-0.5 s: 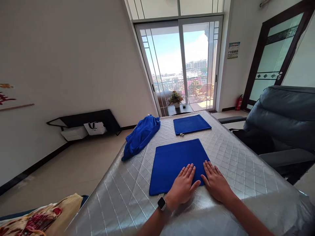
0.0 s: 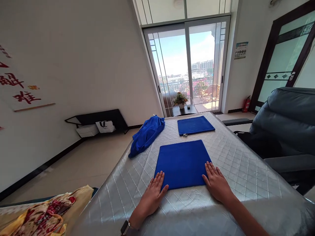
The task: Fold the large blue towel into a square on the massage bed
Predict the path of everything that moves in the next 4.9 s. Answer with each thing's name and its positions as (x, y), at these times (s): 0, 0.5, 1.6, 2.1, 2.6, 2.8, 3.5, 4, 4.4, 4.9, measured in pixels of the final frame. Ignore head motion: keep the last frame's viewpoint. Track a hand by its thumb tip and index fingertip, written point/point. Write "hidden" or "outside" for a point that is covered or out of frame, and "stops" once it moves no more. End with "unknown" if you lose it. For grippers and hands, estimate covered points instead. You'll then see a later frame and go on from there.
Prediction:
folded blue towel: (183, 163) (183, 163) (179, 157) (180, 156) (187, 154) (197, 153) (194, 121) (193, 123) stops
left hand: (168, 187)/(165, 173) (156, 191)/(158, 188) (157, 181)/(157, 181) (144, 164)/(149, 159) (147, 141)/(150, 140) (167, 125)/(166, 128) (181, 125)/(182, 125) (180, 131)/(181, 131) (180, 131)/(181, 131) (184, 130)/(183, 127)
right hand: (203, 175)/(204, 164) (204, 179)/(202, 179) (204, 158)/(203, 160) (216, 154)/(209, 147) (232, 133)/(224, 129) (217, 119)/(215, 122) (210, 119)/(208, 119) (211, 126)/(209, 125) (210, 126)/(210, 127) (206, 129)/(206, 125)

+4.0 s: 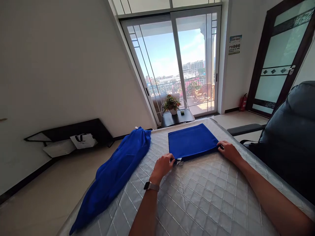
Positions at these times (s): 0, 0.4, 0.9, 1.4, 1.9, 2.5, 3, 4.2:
large blue towel: (118, 170) (118, 170) (118, 170) (118, 170) (115, 169) (111, 161) outside outside
left hand: (174, 159)/(175, 160) (173, 160)/(174, 160) (179, 158)/(177, 150) (158, 159)/(158, 157) (124, 171)/(123, 167) (85, 149)/(82, 147) (42, 199)/(47, 189) outside
right hand: (219, 145)/(216, 144) (219, 146)/(218, 146) (212, 150)/(211, 142) (213, 150)/(211, 144) stops

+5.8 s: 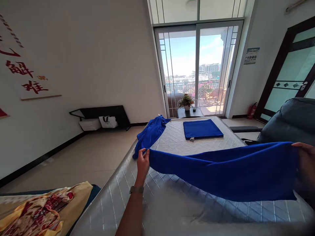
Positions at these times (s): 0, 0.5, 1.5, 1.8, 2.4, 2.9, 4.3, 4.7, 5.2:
large blue towel: (231, 172) (215, 178) (216, 174) (209, 174) (205, 185) (212, 195) (198, 175) (197, 175) (194, 173)
left hand: (149, 150)/(148, 149) (159, 164)/(157, 149) (148, 153)/(146, 149) (135, 156)/(132, 154) (111, 173)/(107, 175) (131, 147)/(126, 147) (125, 205)/(130, 201) (153, 155)/(154, 154) (155, 157)/(153, 151)

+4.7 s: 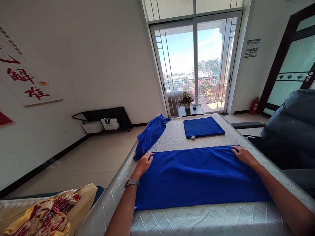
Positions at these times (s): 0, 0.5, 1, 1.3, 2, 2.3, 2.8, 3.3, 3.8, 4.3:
right hand: (233, 150)/(231, 147) (231, 150)/(232, 145) (204, 148)/(205, 141) (170, 163)/(171, 155) (230, 149)/(233, 144) (231, 149)/(233, 144) (194, 155)/(194, 148) (212, 153)/(212, 147) (232, 150)/(232, 144) (196, 152)/(196, 146)

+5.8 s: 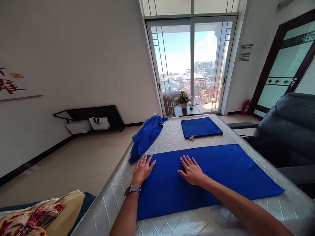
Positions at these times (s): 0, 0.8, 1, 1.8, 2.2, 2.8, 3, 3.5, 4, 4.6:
right hand: (179, 170)/(181, 158) (237, 158)/(240, 150) (238, 158)/(241, 151) (189, 180)/(189, 165) (211, 181)/(211, 166) (240, 166)/(241, 155) (201, 167)/(200, 156) (212, 154)/(215, 146) (229, 149)/(232, 143) (230, 149)/(232, 143)

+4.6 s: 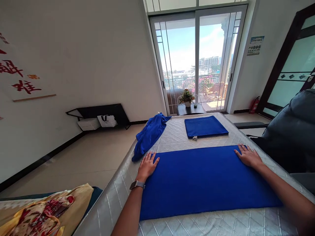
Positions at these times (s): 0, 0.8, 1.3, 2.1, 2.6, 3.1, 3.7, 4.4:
right hand: (236, 150)/(239, 144) (206, 155)/(207, 147) (236, 150)/(238, 144) (182, 162)/(182, 153) (231, 152)/(231, 145) (239, 151)/(240, 145) (187, 161)/(188, 151) (237, 150)/(238, 144)

